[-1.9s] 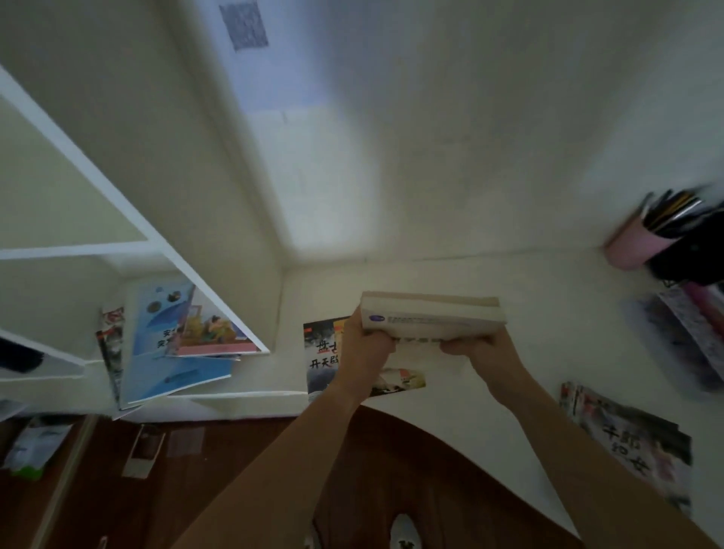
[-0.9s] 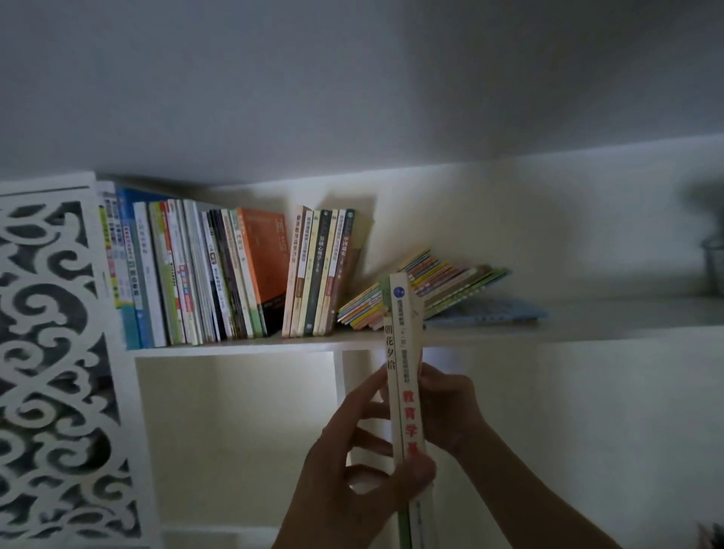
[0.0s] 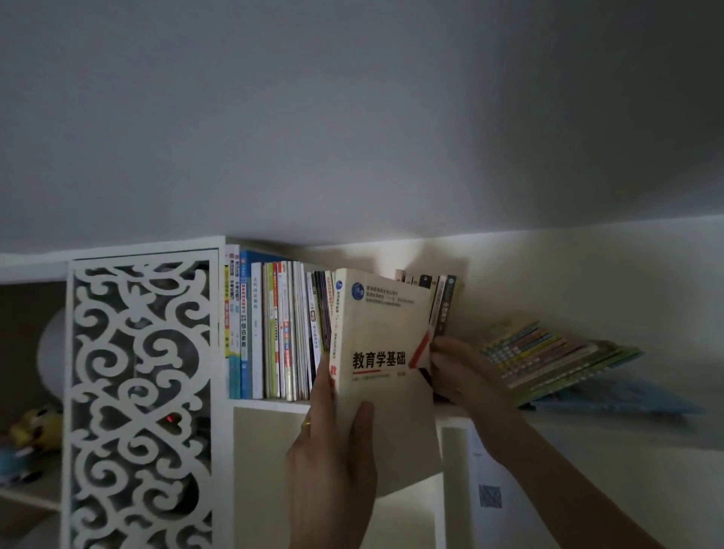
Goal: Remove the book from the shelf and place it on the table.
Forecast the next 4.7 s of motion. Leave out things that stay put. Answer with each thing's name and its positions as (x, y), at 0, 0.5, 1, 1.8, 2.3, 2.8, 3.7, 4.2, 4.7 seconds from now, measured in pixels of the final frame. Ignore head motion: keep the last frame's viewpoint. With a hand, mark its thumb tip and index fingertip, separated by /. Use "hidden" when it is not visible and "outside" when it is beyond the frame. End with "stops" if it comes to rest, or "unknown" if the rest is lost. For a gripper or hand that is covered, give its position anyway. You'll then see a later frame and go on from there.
white education textbook: (387, 379) (380, 342) (337, 287) (373, 313) (383, 319) (337, 299) (356, 327) stops
cream and green paperback: (333, 345) (414, 339) (477, 335) (545, 332) (467, 326) (416, 322) (413, 327) stops
set of cream and dark-spined books: (433, 300) (433, 300) (433, 300) (433, 300) (433, 300) (382, 333) (381, 328) (387, 330) (387, 330)
bunch of thin colorful books: (543, 360) (543, 360) (543, 360) (543, 360) (543, 360) (543, 360) (543, 360) (526, 356) (517, 344)
thin light blue books: (617, 397) (617, 397) (617, 397) (617, 397) (617, 397) (617, 397) (617, 397) (592, 375) (568, 354)
left hand: (373, 406)/(335, 350) (364, 370)/(333, 328) (321, 325)/(295, 288) (364, 321)/(352, 293) (399, 343)/(386, 326) (393, 334)/(388, 298) (420, 376)/(413, 327) (531, 397)/(484, 331) (515, 388)/(475, 319)
right hand: (432, 354)/(426, 340) (425, 327)/(408, 331) (548, 308)/(526, 319) (535, 325)/(524, 333) unknown

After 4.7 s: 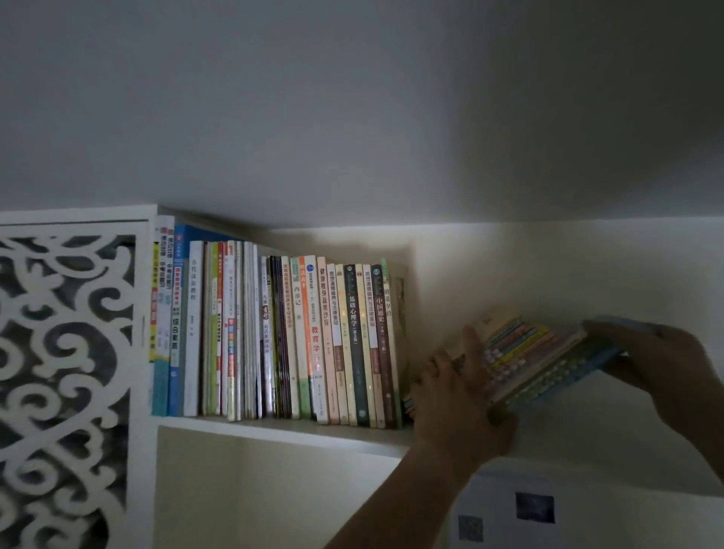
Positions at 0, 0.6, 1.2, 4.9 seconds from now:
cream and green paperback: (395, 340) (395, 340) (395, 340) (330, 352)
bunch of thin colorful books: (532, 362) (431, 346) (422, 345) (419, 338)
thin light blue books: (577, 371) (470, 348) (469, 325) (446, 325)
left hand: (516, 414)/(471, 325) (398, 339)/(376, 286) (386, 274)/(369, 244) (346, 414)/(287, 306)
right hand: (589, 329)/(599, 334) (409, 372)/(462, 298) (401, 356)/(467, 304) (394, 370)/(475, 321)

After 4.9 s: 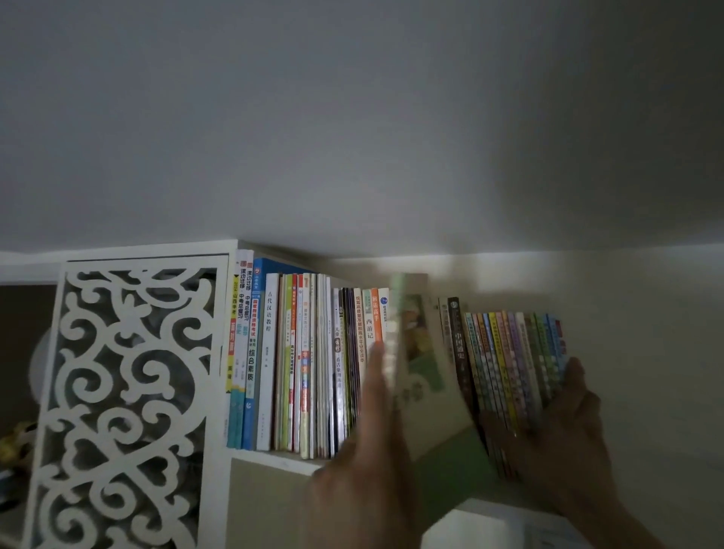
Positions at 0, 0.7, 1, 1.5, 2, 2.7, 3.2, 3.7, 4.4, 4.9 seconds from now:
cream and green paperback: (430, 396) (353, 389) (375, 383) (416, 320) (406, 311) (415, 370) stops
set of cream and dark-spined books: (457, 357) (435, 382) (462, 382) (482, 380) (470, 384) (453, 380) stops
bunch of thin colorful books: (509, 379) (509, 379) (541, 373) (559, 371) (545, 381) (525, 379) stops
thin light blue books: (557, 357) (557, 357) (587, 376) (608, 372) (594, 365) (570, 363) stops
left hand: (444, 465)/(384, 346) (341, 403)/(316, 331) (358, 389)/(339, 320) (417, 337)/(393, 291) (462, 387)/(428, 328) (450, 462)/(417, 397) outside outside outside outside
right hand: (480, 413)/(572, 360) (413, 407)/(525, 343) (442, 402)/(557, 343) (454, 402)/(575, 340) (492, 388)/(624, 359) (490, 477)/(586, 426) outside outside outside outside

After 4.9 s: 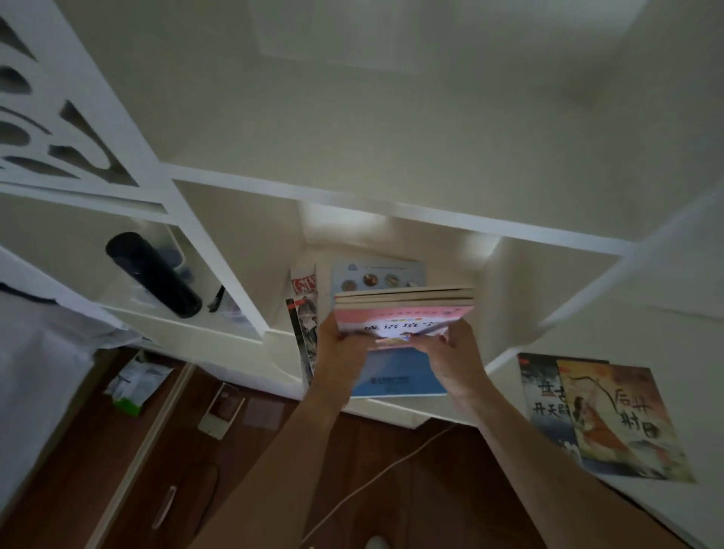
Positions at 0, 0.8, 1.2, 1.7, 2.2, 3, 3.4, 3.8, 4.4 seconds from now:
orange and dark picture books: (608, 417) (608, 417) (608, 417) (608, 417) (608, 417) (608, 417) (627, 416) (606, 399) outside

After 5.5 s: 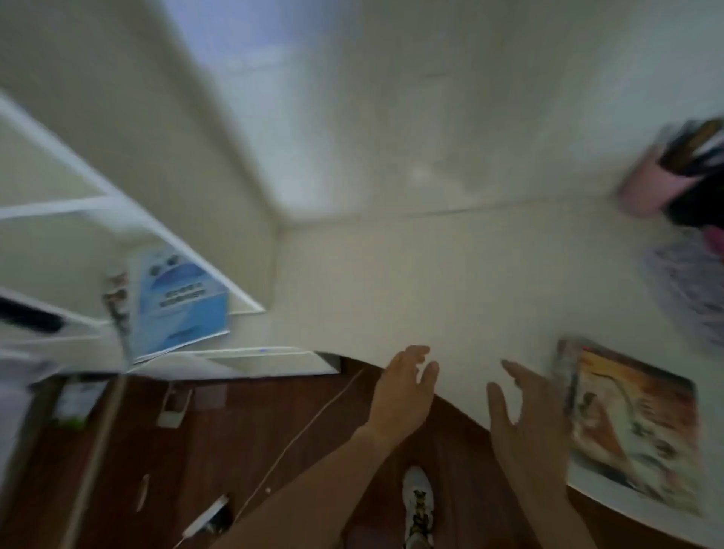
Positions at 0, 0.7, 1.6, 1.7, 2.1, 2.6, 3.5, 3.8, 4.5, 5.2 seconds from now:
gray illustrated folk tale books: (119, 308) (119, 308) (136, 309) (133, 309) (147, 320) (150, 320) (140, 293) (62, 307) (278, 329) (422, 326)
blue umbrella-cover book: (181, 300) (191, 293) (201, 297) (198, 297) (211, 296) (222, 301) (225, 299) (206, 294) (206, 302) (206, 302)
green magazine with red logo: (115, 283) (115, 283) (131, 289) (130, 289) (140, 304) (141, 312) stops
white magazine: hidden (131, 294) (129, 298) (125, 297) (133, 313) (150, 326) (152, 316) (137, 312) hidden hidden
left hand: (433, 362)/(430, 350) (117, 325)/(118, 335) (146, 319)/(143, 323) (141, 318)/(140, 323) (140, 324)/(133, 330) (141, 328)/(112, 326) (137, 300)/(147, 303) (26, 319)/(35, 312) (250, 338)/(239, 306) (394, 328)/(399, 315)
right hand: (494, 384)/(501, 365) (199, 298)/(238, 292) (219, 304)/(229, 294) (214, 306)/(223, 297) (233, 304)/(234, 298) (237, 311)/(249, 299) (221, 311)/(246, 300) (204, 300)/(220, 272) (295, 328)/(301, 305) (446, 337)/(447, 333)

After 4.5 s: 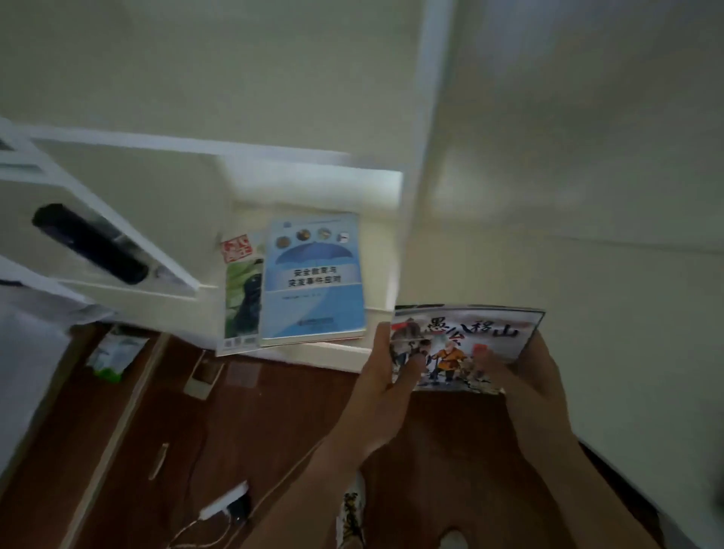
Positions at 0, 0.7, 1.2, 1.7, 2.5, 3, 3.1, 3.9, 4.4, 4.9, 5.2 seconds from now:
gray illustrated folk tale books: (462, 349) (600, 367) outside outside outside outside outside hidden hidden hidden hidden
blue umbrella-cover book: (313, 277) (313, 277) (313, 277) (313, 277) (313, 277) (313, 277) (313, 277) (308, 277) (346, 273) (325, 286) (296, 280)
green magazine with red logo: (242, 294) (242, 294) (242, 294) (242, 294) (242, 294) (242, 294) (242, 294) (242, 294) (242, 294) (200, 267) (189, 259)
white magazine: hidden hidden hidden hidden hidden hidden hidden hidden (255, 278) (237, 276) (216, 277)
left hand: (417, 352)/(411, 312) (571, 364)/(572, 350) outside outside outside (589, 395)/(580, 376) (496, 377)/(494, 360) (259, 306)/(255, 304) (227, 289)/(235, 285) (247, 302)/(242, 311) (221, 301)/(209, 295)
right hand: (478, 350)/(484, 322) (619, 383)/(616, 377) unknown

